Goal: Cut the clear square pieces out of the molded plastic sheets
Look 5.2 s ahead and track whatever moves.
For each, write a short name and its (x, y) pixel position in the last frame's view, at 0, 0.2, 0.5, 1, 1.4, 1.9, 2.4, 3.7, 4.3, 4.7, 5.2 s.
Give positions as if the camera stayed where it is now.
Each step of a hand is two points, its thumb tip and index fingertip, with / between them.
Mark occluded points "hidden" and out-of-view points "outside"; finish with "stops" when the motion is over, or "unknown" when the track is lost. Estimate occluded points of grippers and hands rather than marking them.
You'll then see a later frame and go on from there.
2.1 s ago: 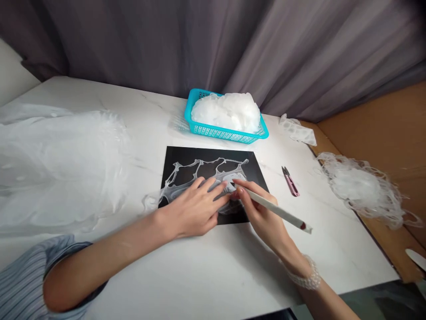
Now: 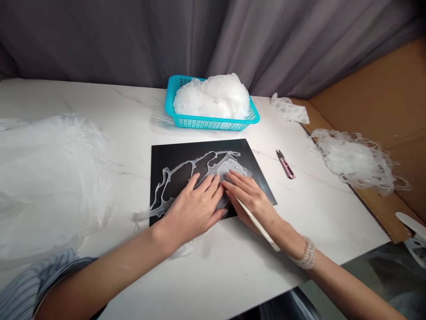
white-handled craft knife: (253, 218) (243, 222) (252, 215) (349, 168) (301, 191) (286, 209) (280, 199) (360, 222) (337, 195) (289, 216) (323, 191)
molded plastic sheet with cut-out holes: (194, 178) (194, 178) (194, 178) (204, 177) stops
clear square plastic piece: (230, 169) (230, 169) (229, 170) (273, 163) (223, 193) (223, 195) (224, 194) (233, 182) (238, 179) (237, 176) (243, 178)
left hand: (226, 206)/(222, 186) (224, 205)/(221, 186) (223, 206)/(223, 184) (237, 183)/(236, 179) (245, 185)/(244, 185) (247, 189)/(244, 194) (245, 189)/(243, 193) (262, 176)/(264, 169) (248, 167)/(256, 165) (233, 165)/(227, 149) (234, 177)/(233, 188)
right hand: (230, 194)/(218, 183) (229, 195)/(216, 182) (234, 184)/(220, 174) (315, 159)/(301, 152) (263, 173)/(274, 181) (253, 186)/(277, 191) (248, 183)/(270, 187) (274, 181)/(311, 196) (270, 168)/(298, 181) (251, 197)/(282, 205) (263, 170)/(285, 183)

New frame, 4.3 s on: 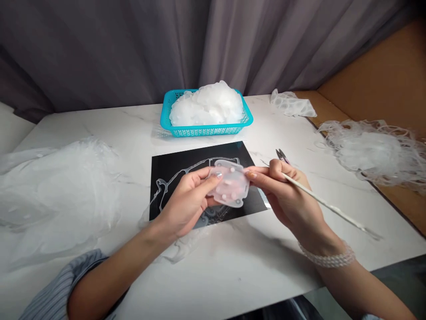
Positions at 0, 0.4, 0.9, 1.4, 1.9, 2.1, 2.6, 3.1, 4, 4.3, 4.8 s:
white-handled craft knife: (316, 197) (267, 220) (305, 193) (295, 124) (269, 123) (254, 171) (262, 139) (243, 188) (244, 207) (237, 218) (221, 233)
molded plastic sheet with cut-out holes: (190, 187) (190, 187) (190, 187) (190, 187) (191, 205) (194, 205) (206, 189) (190, 185) (195, 184) stops
clear square plastic piece: (229, 183) (227, 181) (233, 183) (274, 95) hidden hidden hidden hidden hidden hidden hidden
clear square plastic piece: hidden (211, 208) (211, 208) (211, 208) (205, 202) (208, 201) (219, 183) (208, 181) (212, 181) stops
clear square plastic piece: hidden hidden (183, 222) (183, 222) (183, 221) (185, 220) (196, 197) hidden hidden hidden hidden
left hand: (226, 173)/(237, 170) (215, 171)/(214, 156) (218, 182)/(219, 193) (206, 171)/(211, 176) (186, 170)/(190, 167) (193, 178)/(190, 176) (201, 157)/(199, 146) (202, 209)/(209, 197) (204, 212)/(210, 198) (204, 212)/(205, 197) (203, 212)/(206, 195)
right hand: (250, 173)/(282, 184) (232, 202)/(262, 209) (245, 175)/(272, 186) (275, 101)/(289, 115) (259, 120)/(262, 125) (235, 166)/(253, 164) (251, 133)/(261, 137) (214, 188)/(209, 184) (214, 198)/(205, 199) (212, 199)/(200, 195) (212, 203)/(202, 191)

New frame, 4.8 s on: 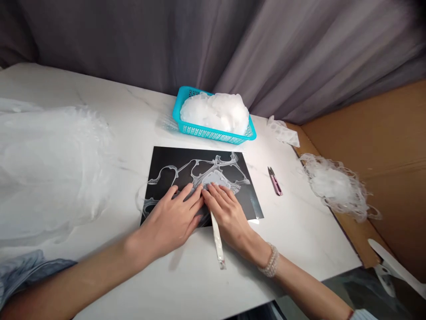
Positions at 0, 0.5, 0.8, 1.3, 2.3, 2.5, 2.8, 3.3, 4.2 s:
white-handled craft knife: (216, 234) (310, 162) (319, 174) (256, 199) (276, 201) (275, 198) (278, 202) (258, 200) (251, 175)
molded plastic sheet with cut-out holes: (196, 178) (200, 182) (209, 201) (209, 201) (209, 201) (209, 201) (209, 201) (209, 201) (206, 193)
clear square plastic piece: (215, 180) (259, 169) (259, 170) (221, 204) (217, 187) (218, 184) (220, 184) (223, 172) hidden
clear square plastic piece: hidden hidden hidden hidden (225, 207) (225, 207) (225, 207) (225, 207) (214, 199)
left hand: (201, 211)/(204, 195) (197, 209)/(209, 191) (220, 192)/(223, 191) (234, 201)/(234, 206) (221, 179)/(227, 170) (218, 176)/(226, 173) (218, 176)/(226, 172) (208, 164)/(212, 163) (193, 176)/(197, 163)
right hand: (211, 203)/(202, 190) (279, 159)/(274, 161) (291, 169)/(280, 166) (230, 185)/(249, 190) (237, 179)/(257, 190) (239, 178)/(257, 188) (240, 178)/(259, 191) (239, 172)/(254, 188) (243, 167)/(253, 170)

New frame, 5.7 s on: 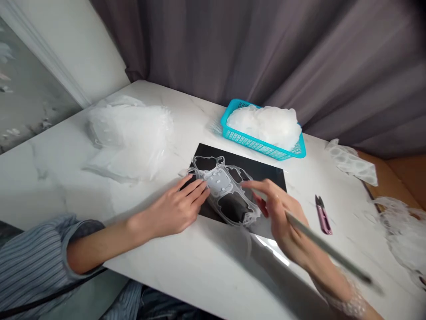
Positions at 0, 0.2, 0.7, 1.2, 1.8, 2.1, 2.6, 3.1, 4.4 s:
white-handled craft knife: (326, 246) (253, 191) (239, 198) (240, 219) (236, 213) (216, 231) (216, 225) (331, 181) hidden
molded plastic sheet with cut-out holes: (223, 188) (220, 189) (226, 184) (226, 184) (226, 184) (226, 184) (226, 184) (233, 192) (245, 194)
clear square plastic piece: (218, 181) (214, 182) (217, 179) (217, 179) (217, 179) (217, 179) (217, 179) (267, 173) (215, 181)
left hand: (199, 208)/(210, 193) (204, 210)/(208, 192) (203, 211)/(208, 194) (199, 210)/(206, 197) (200, 207)/(206, 193) (200, 210)/(205, 194) (201, 212)/(206, 191) (210, 199)/(215, 190) (228, 174)/(230, 171)
right hand: (267, 193)/(240, 188) (221, 181)/(216, 177) (212, 187)/(205, 193) (215, 196)/(206, 199) (212, 192)/(205, 192) (209, 198)/(200, 189) (211, 193)/(203, 182) (301, 169)/(292, 165) unknown

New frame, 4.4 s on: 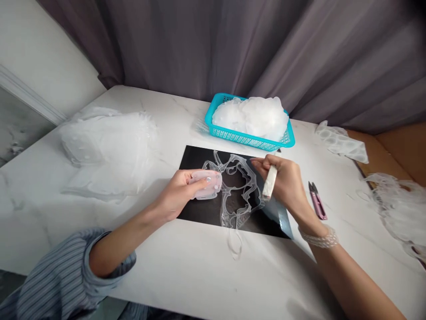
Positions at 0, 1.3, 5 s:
white-handled craft knife: hidden (238, 136) (180, 174)
left hand: (214, 178)/(218, 173) (200, 168)/(211, 164) unknown

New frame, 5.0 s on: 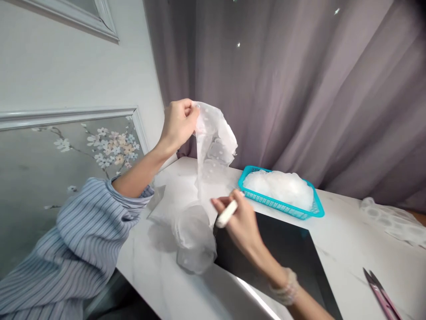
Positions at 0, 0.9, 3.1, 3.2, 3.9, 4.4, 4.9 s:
white-handled craft knife: (228, 212) (176, 173) outside outside (330, 243) (314, 244) (316, 243)
molded plastic sheet full of squares: hidden (169, 195) hidden hidden (254, 274) stops
right hand: (213, 198)/(230, 204) (176, 172)/(178, 173) outside/(425, 263) outside/(410, 260) (301, 235)/(292, 237) (283, 234)/(277, 236) (286, 237)/(281, 243)

